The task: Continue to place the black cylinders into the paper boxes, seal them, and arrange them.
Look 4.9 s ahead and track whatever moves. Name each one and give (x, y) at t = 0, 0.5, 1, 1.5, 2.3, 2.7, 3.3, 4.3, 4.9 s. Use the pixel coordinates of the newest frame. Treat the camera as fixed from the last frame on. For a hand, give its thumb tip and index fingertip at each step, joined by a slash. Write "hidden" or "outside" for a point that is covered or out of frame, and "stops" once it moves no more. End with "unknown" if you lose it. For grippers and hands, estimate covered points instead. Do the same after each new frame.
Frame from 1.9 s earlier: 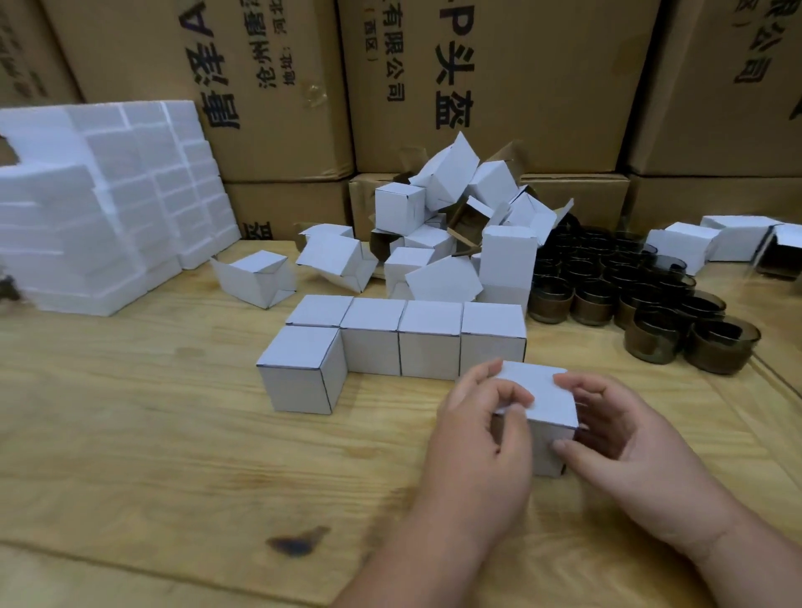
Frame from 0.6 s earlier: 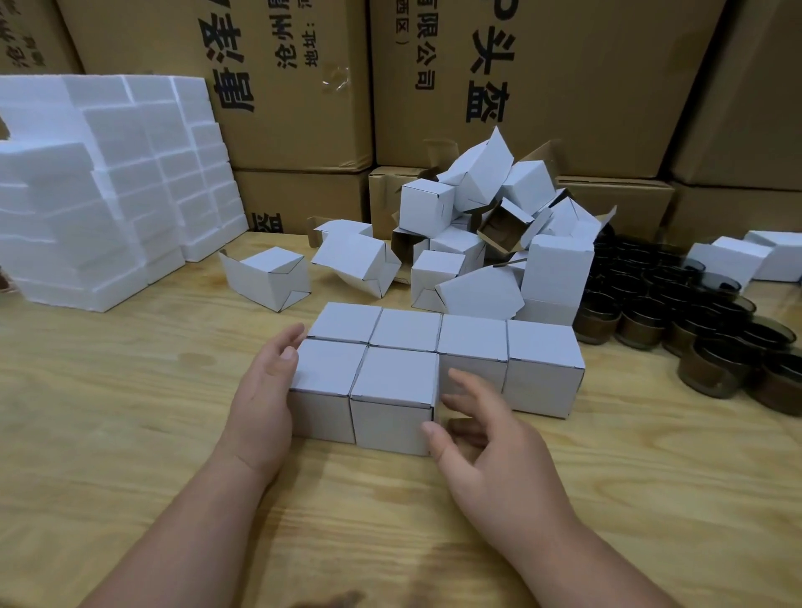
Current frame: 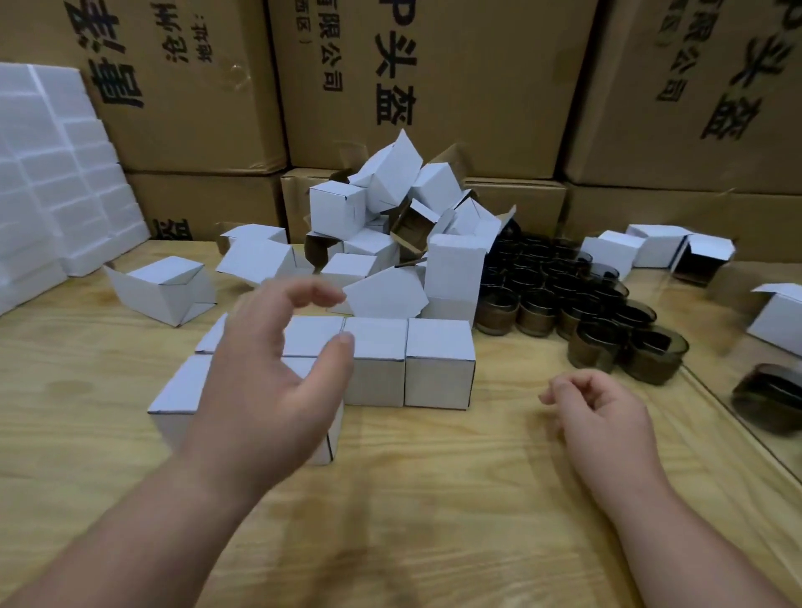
white paper box: (386, 293) (392, 304) (365, 302) (343, 234) (531, 481) (538, 468) (496, 444) (508, 444) (526, 452)
black glass cylinder: (595, 345) (595, 345) (596, 343) (580, 352) (579, 405) (579, 409) (571, 420) (524, 417) (528, 440)
left hand: (339, 334)/(339, 297) (414, 267)/(421, 268) (393, 285)/(395, 278) (332, 201)/(317, 199) (501, 470)/(498, 461) (616, 559)/(536, 418) (562, 506)/(488, 418) (540, 487)/(480, 394) (534, 479)/(506, 388)
right hand: (555, 382)/(545, 385) (588, 367)/(606, 333) (591, 360)/(623, 321) (578, 372)/(593, 348) (563, 426)/(594, 415) (562, 426)/(594, 427) (570, 474)/(602, 437) (517, 461)/(544, 453) (601, 420)/(566, 385)

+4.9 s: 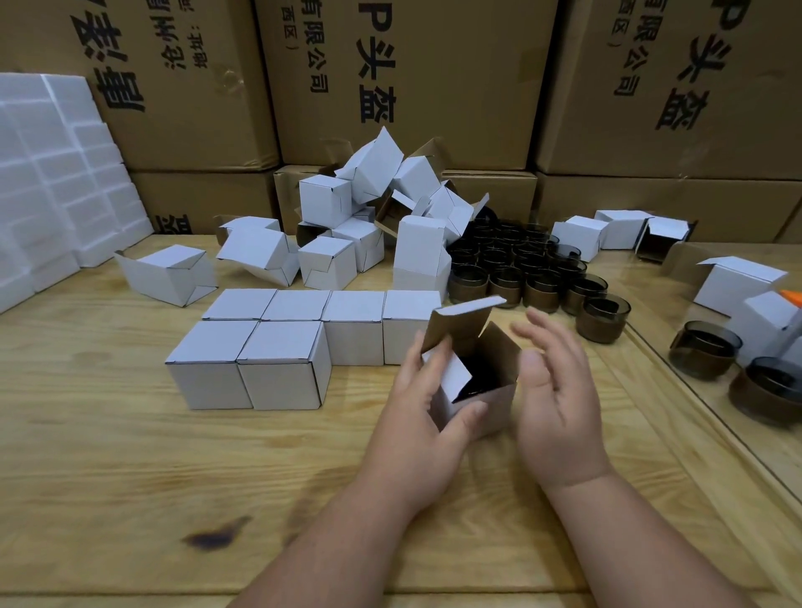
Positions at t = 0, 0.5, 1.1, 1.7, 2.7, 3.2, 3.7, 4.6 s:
white paper box: (474, 382) (474, 390) (479, 394) (481, 394) (477, 392) (475, 390) (421, 355) (359, 340)
left hand: (481, 405)/(457, 332) (469, 394)/(482, 358) (455, 365)/(468, 334) (468, 368)/(445, 320) (464, 383)/(467, 368) (448, 387)/(466, 379) (454, 404)/(470, 367) (396, 385)/(410, 372)
right hand: (528, 350)/(506, 329) (514, 358)/(505, 327) (499, 362)/(506, 327) (529, 344)/(505, 344) (491, 377)/(498, 357) (485, 397)/(494, 347) (440, 412)/(448, 342) (449, 415)/(442, 400)

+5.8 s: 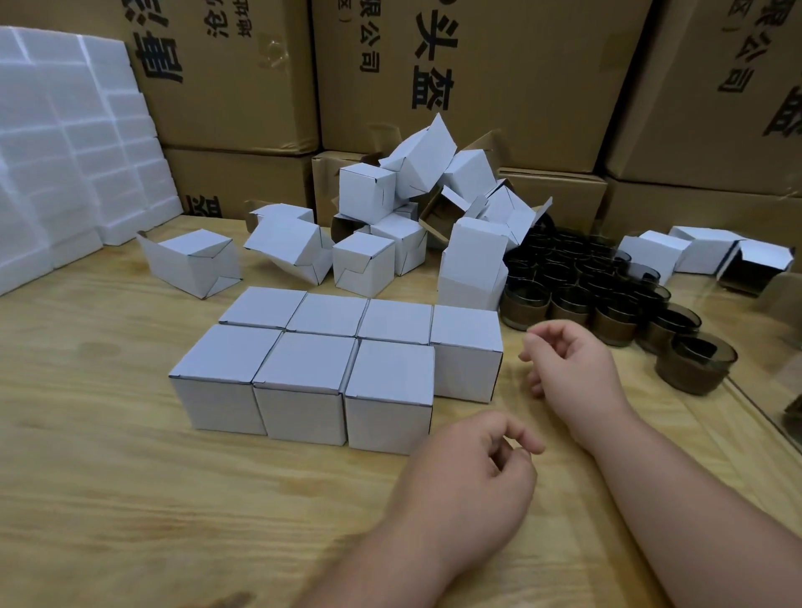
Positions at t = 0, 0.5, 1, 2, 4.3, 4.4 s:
white paper box: (474, 265) (470, 264) (531, 241) (681, 439) hidden (564, 407)
black glass cylinder: (694, 362) (694, 362) (701, 360) (714, 355) (590, 335) (596, 337)
left hand: (524, 455)/(545, 443) (527, 439)/(529, 379) (523, 436)/(513, 374) (677, 445)/(631, 379) unknown
right hand: (529, 336)/(527, 336) (493, 241)/(497, 237) (569, 211)/(569, 230) (684, 347)/(681, 364) (630, 376)/(677, 367) (637, 372)/(678, 366)

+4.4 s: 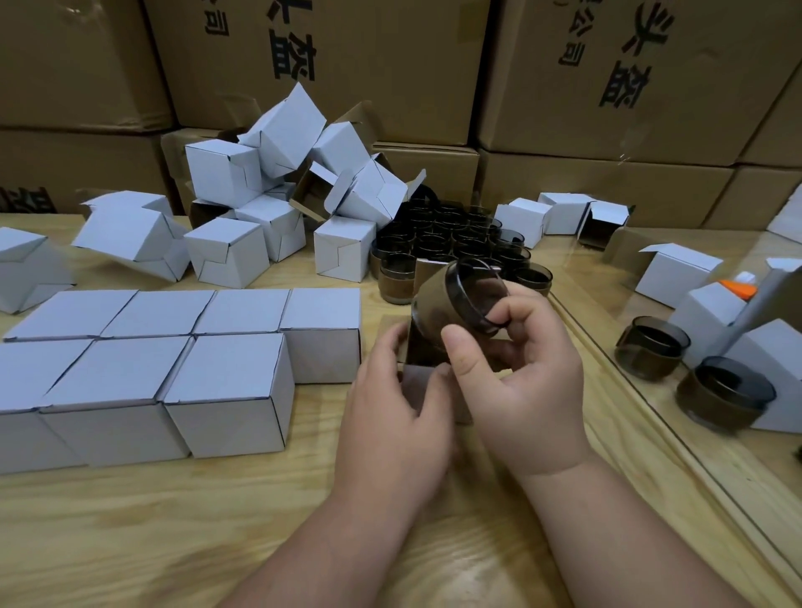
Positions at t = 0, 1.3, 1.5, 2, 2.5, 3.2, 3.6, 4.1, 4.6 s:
white paper box: (426, 374) (444, 365) (448, 363) (451, 363) (450, 365) (446, 374) (447, 373) (453, 373) (439, 357)
black glass cylinder: (459, 302) (443, 347) (446, 347) (447, 347) (454, 349) (425, 355) (431, 361) (434, 360) hidden
right hand: (458, 331)/(491, 319) (449, 341)/(445, 368) (527, 306)/(505, 292) (522, 309)/(502, 298) (493, 327)/(495, 289) (462, 327)/(475, 321) (474, 328)/(480, 324) (496, 314)/(481, 296) (446, 359)/(447, 337)

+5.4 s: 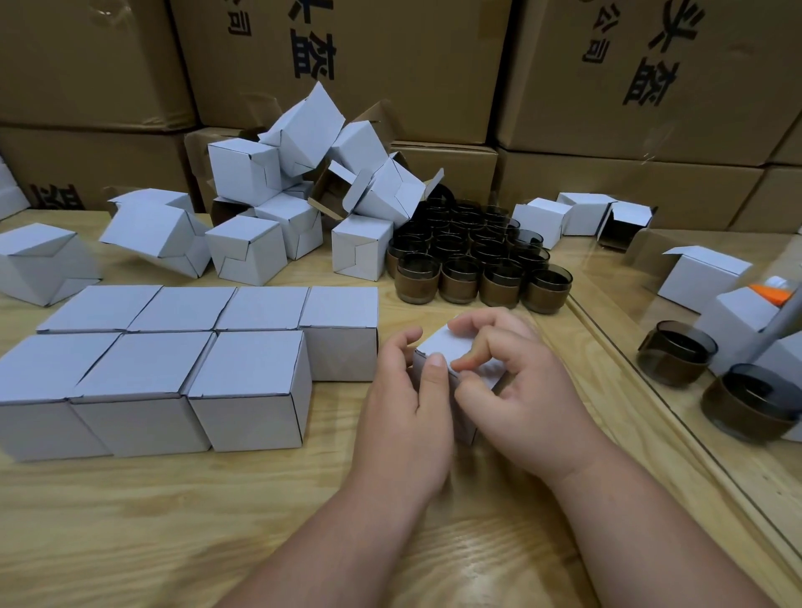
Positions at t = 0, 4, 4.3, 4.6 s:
white paper box: (456, 370) (341, 370) stops

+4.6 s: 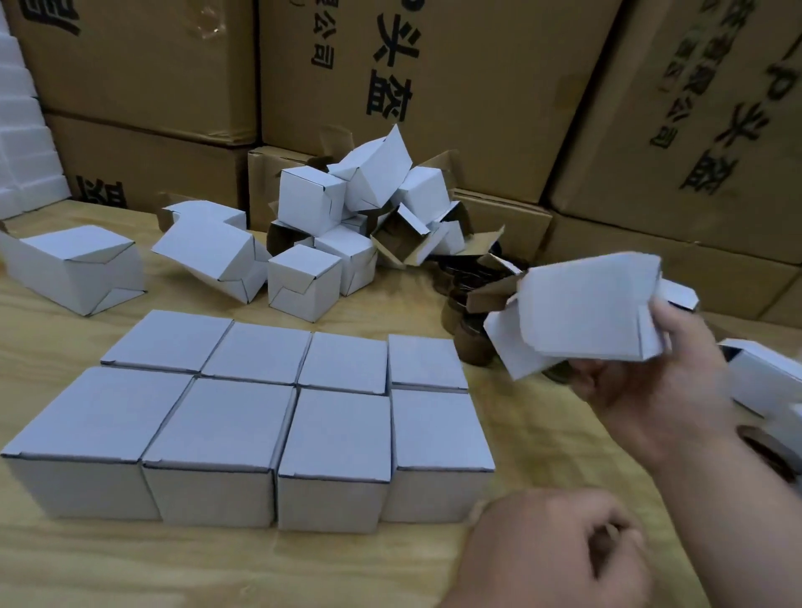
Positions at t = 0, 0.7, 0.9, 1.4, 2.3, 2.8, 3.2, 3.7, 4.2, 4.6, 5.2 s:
white paper box: hidden (598, 444) (606, 447) (625, 482) (680, 511) (659, 515) (668, 521) (637, 479) (622, 460) (623, 365) (612, 482)
white paper box: (516, 336) (516, 336) (516, 336) (606, 392) (350, 298) stops
black glass cylinder: hidden hidden hidden hidden (619, 371) (608, 377) (648, 410) (719, 433) outside (668, 447) (657, 449)

